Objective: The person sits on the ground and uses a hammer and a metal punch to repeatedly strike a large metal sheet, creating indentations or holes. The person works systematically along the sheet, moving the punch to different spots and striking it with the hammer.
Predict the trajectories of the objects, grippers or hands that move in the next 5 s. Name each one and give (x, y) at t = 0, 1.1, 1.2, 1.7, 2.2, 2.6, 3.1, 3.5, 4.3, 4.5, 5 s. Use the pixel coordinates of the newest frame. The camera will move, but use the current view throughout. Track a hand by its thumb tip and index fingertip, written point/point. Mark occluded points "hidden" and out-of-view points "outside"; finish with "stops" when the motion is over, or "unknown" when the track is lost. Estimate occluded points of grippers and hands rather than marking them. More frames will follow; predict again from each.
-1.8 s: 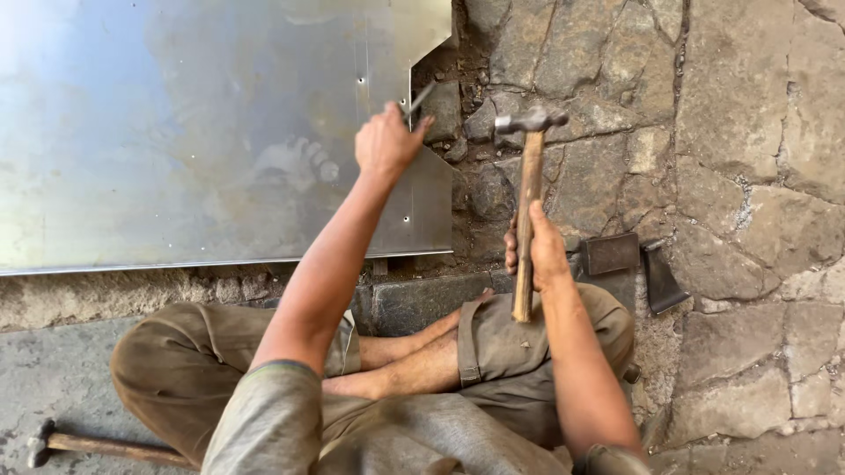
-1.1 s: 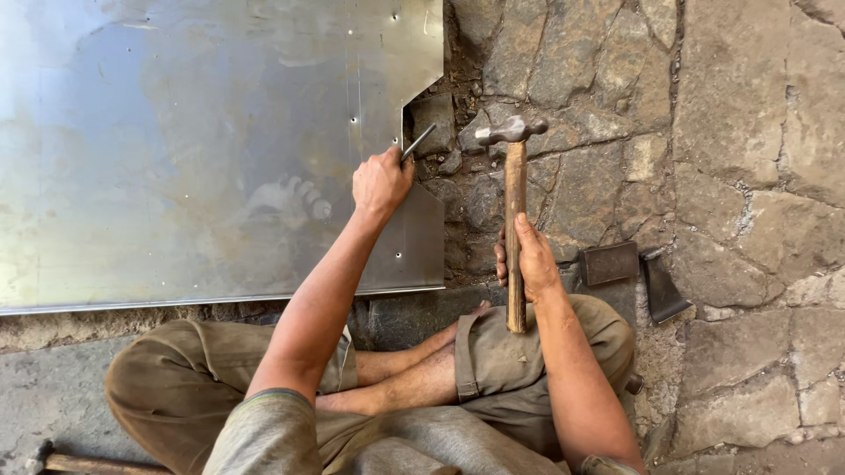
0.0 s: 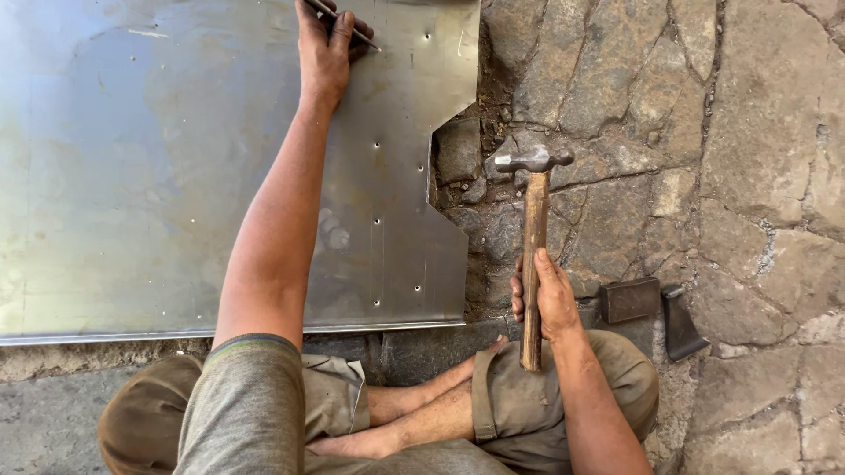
ball-peen hammer with thick wooden handle: (535, 248) (525, 131) (533, 108) (480, 147) (556, 359) (531, 432) (531, 432) (531, 432) (544, 402) (560, 431) outside
thin metal punch: (343, 22) (379, 18) (376, 26) (372, 24) (24, 171) (2, 323) (5, 270) (189, 233) (195, 248) stops
large metal sheet: (231, 165) (231, 165) (231, 165) (231, 165) (231, 165) (143, 181) (229, 158) (302, 173) (310, 178) (302, 168) (300, 166)
left hand: (344, 14)/(332, 10) (390, 41)/(377, 26) (388, 40)/(376, 28) (382, 41)/(370, 29) (60, 188)/(60, 181) (11, 306)/(25, 325) (47, 272)/(62, 281) (212, 233)/(202, 232) (213, 246)/(208, 252) (216, 238)/(216, 242) (211, 238)/(216, 244)
right hand: (544, 250)/(520, 266) (529, 52)/(504, 71) (535, 74)/(505, 30) (470, 130)/(474, 147) (536, 342)/(560, 327) (354, 347)/(355, 327) (459, 255)/(477, 245) (505, 261)/(512, 252) (530, 333)/(558, 326) (549, 356)/(574, 350) (491, 450)/(494, 416)

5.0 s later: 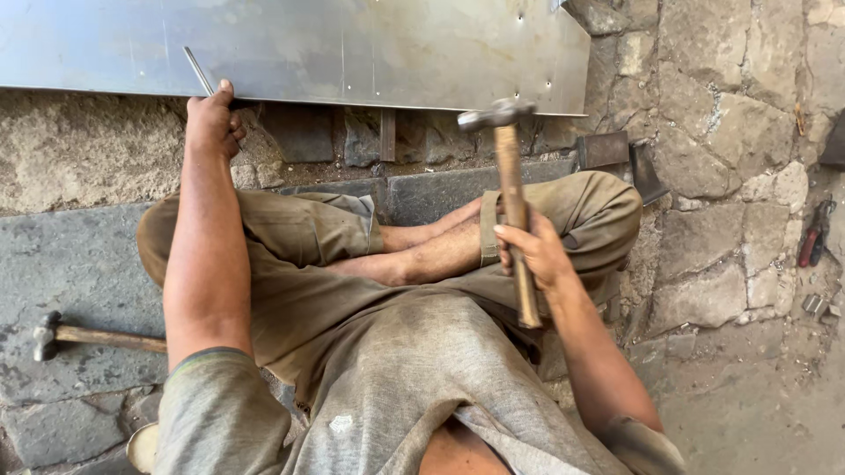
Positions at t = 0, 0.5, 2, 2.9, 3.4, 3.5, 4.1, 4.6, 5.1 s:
ball-peen hammer with thick wooden handle: (515, 208) (505, 226) (717, 82) (521, 128) (525, 104) (523, 105) (504, 97) outside (471, 15)
thin metal punch: (209, 88) (214, 74) (384, 55) (360, 46) outside outside outside outside outside
left hand: (225, 83)/(229, 95) (236, 74)/(246, 84) (396, 71)/(377, 60) (372, 47)/(367, 43) outside outside outside outside outside
right hand: (497, 230)/(497, 213) (487, 236)/(487, 219) (579, 150)/(579, 109) (521, 168)/(510, 171) (525, 144)/(506, 154) (524, 142)/(508, 153) (504, 124)/(492, 137) outside (467, 45)/(481, 52)

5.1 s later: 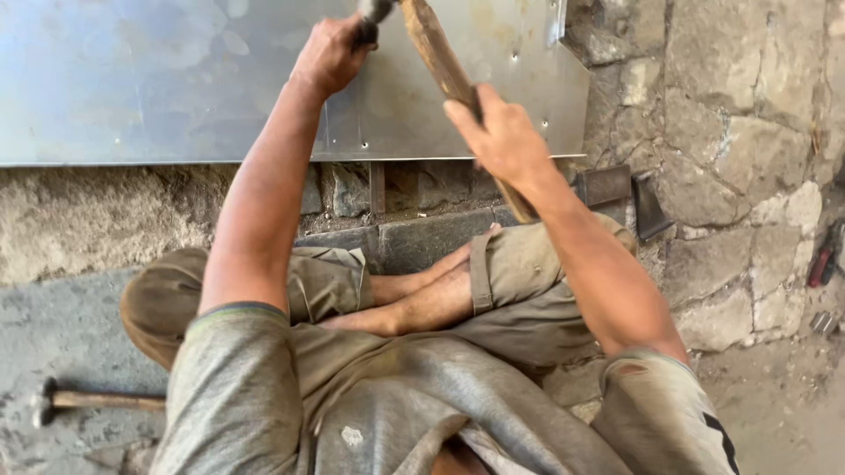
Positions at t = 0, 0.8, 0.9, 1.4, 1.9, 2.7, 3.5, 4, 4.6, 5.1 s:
ball-peen hammer with thick wooden handle: (452, 86) (500, 362) (500, 362) (500, 362) (500, 362) (523, 365) (496, 127) (454, 32) (562, 78) (612, 250)
thin metal punch: (364, 33) (88, 155) (85, 149) (109, 206) (106, 217) outside outside outside outside (437, 201)
large metal sheet: (288, 79) (243, 43) (232, 36) (265, 109) (261, 121) (284, 78) stops
left hand: (370, 44)/(362, 30) (113, 175)/(65, 156) (111, 169)/(74, 159) (130, 216)/(98, 222) (125, 226)/(93, 229) outside outside outside outside (418, 198)/(419, 197)
right hand: (449, 112)/(465, 112) (467, 178)/(474, 151) (464, 156)/(469, 150) (479, 178)/(484, 175) (472, 191)/(477, 183) (526, 389)/(544, 357) (477, 175)/(486, 159) (450, 42)/(468, 54) (558, 132)/(547, 122) (604, 252)/(586, 254)

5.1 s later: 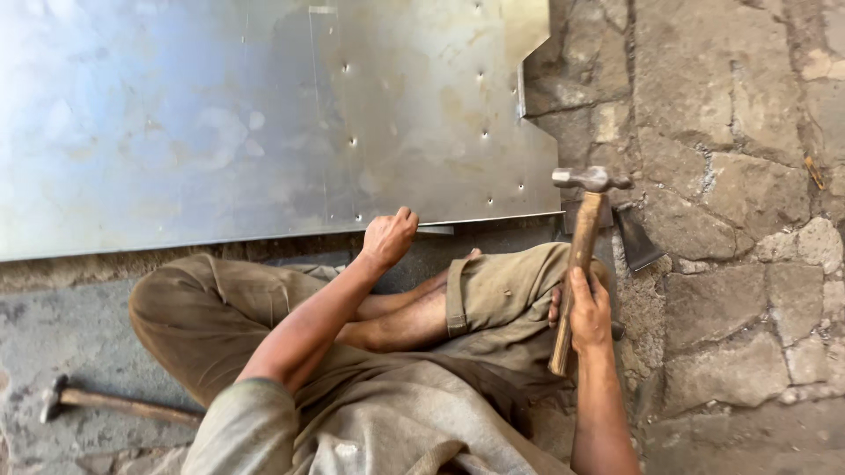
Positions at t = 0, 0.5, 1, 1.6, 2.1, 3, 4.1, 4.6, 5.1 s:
ball-peen hammer with thick wooden handle: (578, 264) (571, 262) (493, 194) (426, 228) (428, 227) (416, 77) (481, 168) (488, 386) (488, 386)
thin metal punch: (425, 230) (407, 207) (313, 19) (324, 31) (324, 31) (353, 12) (345, 20) (258, 230) (265, 199)
large metal sheet: (271, 116) (271, 116) (271, 116) (271, 116) (271, 116) (271, 116) (271, 116) (262, 135) (294, 146)
left hand: (407, 227)/(408, 226) (408, 216)/(403, 206) (313, 10)/(304, 9) (319, 15)/(311, 12) (329, 24)/(314, 18) (365, 34)/(351, 20) (357, 16)/(348, 14) (261, 247)/(242, 224) (242, 198)/(246, 200)
right hand: (579, 271)/(565, 276) (573, 275)/(561, 284) (504, 224)/(489, 234) (453, 240)/(446, 231) (453, 250)/(450, 230) (432, 128)/(445, 133) (510, 203)/(505, 229) (484, 332)/(493, 318) (426, 189)/(433, 184)

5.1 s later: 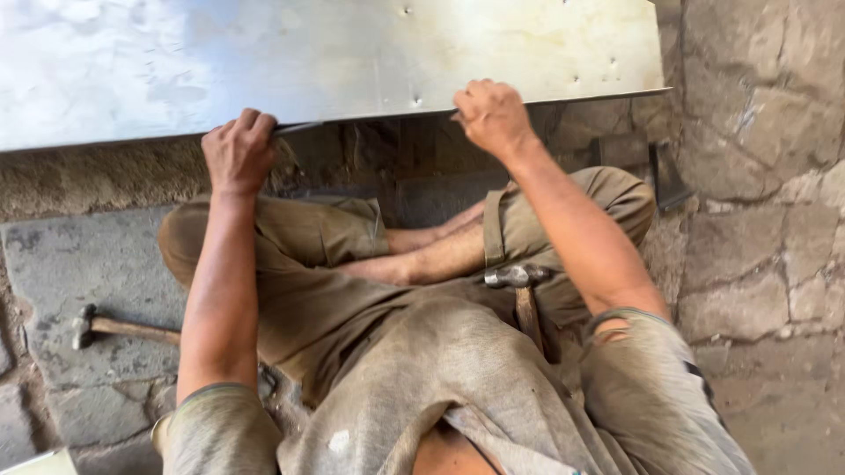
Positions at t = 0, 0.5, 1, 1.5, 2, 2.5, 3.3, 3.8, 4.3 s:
ball-peen hammer with thick wooden handle: (527, 314) (527, 314) (527, 314) (527, 314) (568, 342) (537, 255) (541, 166) (539, 155) (537, 361)
thin metal punch: (288, 128) (331, 134) (322, 142) (329, 77) (389, 93) (398, 94) (432, 99) (420, 110) (409, 85)
large metal sheet: (330, 61) (341, 79) (357, 89) (373, 98) stops
left hand: (264, 126)/(268, 129) (305, 125)/(312, 128) (300, 133)/(302, 137) (338, 98)/(341, 90) (393, 80)/(381, 70) (410, 85)/(398, 74) (431, 112)/(424, 102) (424, 118)/(416, 109) (412, 95)/(408, 89)
right hand: (460, 120)/(469, 114) (481, 131)/(489, 123) (471, 140)/(476, 134) (555, 233)/(569, 225) (549, 369)/(549, 349) (511, 284)/(517, 273) (543, 186)/(524, 191) (518, 189)/(506, 187) (536, 355)/(534, 356)

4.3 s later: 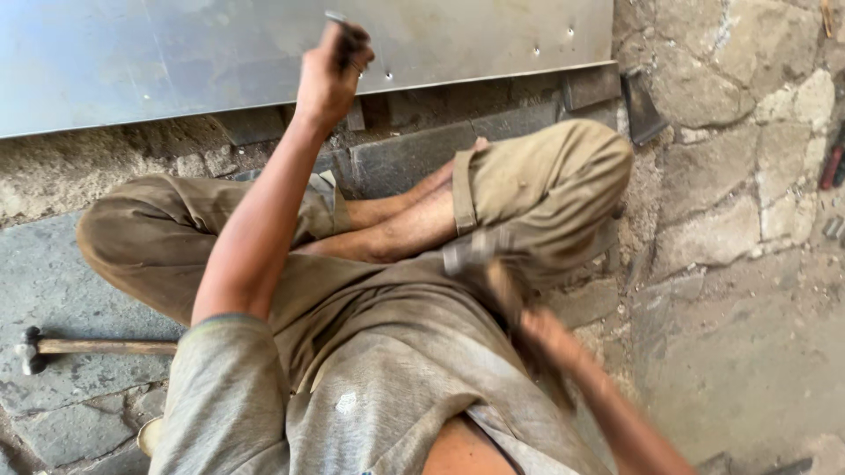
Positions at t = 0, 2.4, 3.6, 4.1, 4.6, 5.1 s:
ball-peen hammer with thick wooden handle: (518, 317) (487, 269) stops
thin metal punch: (346, 32) outside (231, 78) (190, 105) (186, 125) (202, 131)
large metal sheet: (293, 50) outside outside outside (316, 19) (314, 35)
left hand: (351, 44)/(345, 37) outside (244, 36)/(247, 52) (206, 72)/(213, 83) (187, 77)/(199, 105) (198, 80)/(209, 108)
right hand: (516, 310)/(516, 310) outside (366, 26)/(377, 59) outside (472, 20)/(466, 12) (479, 23)/(471, 16)

